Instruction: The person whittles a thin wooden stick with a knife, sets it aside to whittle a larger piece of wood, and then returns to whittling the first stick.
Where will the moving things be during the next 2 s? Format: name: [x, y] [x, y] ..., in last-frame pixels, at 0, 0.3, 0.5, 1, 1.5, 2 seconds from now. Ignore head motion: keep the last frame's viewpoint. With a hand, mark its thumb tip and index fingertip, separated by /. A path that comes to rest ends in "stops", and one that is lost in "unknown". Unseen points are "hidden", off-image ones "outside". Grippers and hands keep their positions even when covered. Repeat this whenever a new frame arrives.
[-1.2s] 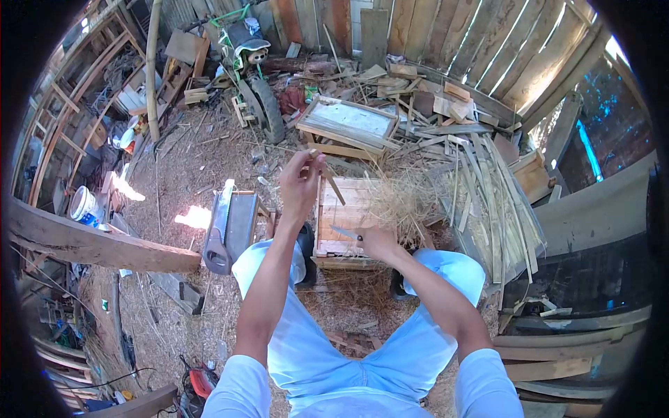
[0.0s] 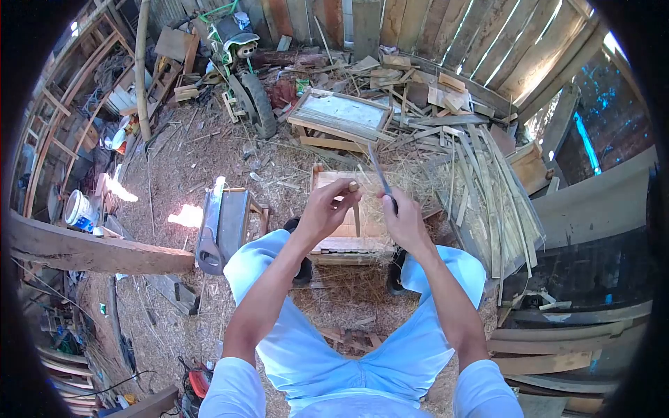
thin wooden stick: [356, 213] [355, 223] [355, 220] [356, 222] [354, 230] [354, 227]
knife with dark handle: [383, 180] [383, 180] [383, 179] [383, 179] [369, 212] [376, 210]
left hand: [359, 194]/[358, 184] [361, 206]/[360, 194] [360, 205]/[359, 195] [359, 207]/[359, 197] [361, 232]/[362, 220] [355, 232]/[360, 218]
right hand: [387, 195]/[386, 194] [388, 195]/[386, 192] [389, 195]/[385, 192] [388, 194]/[383, 190] [378, 235]/[373, 225] [381, 233]/[377, 220]

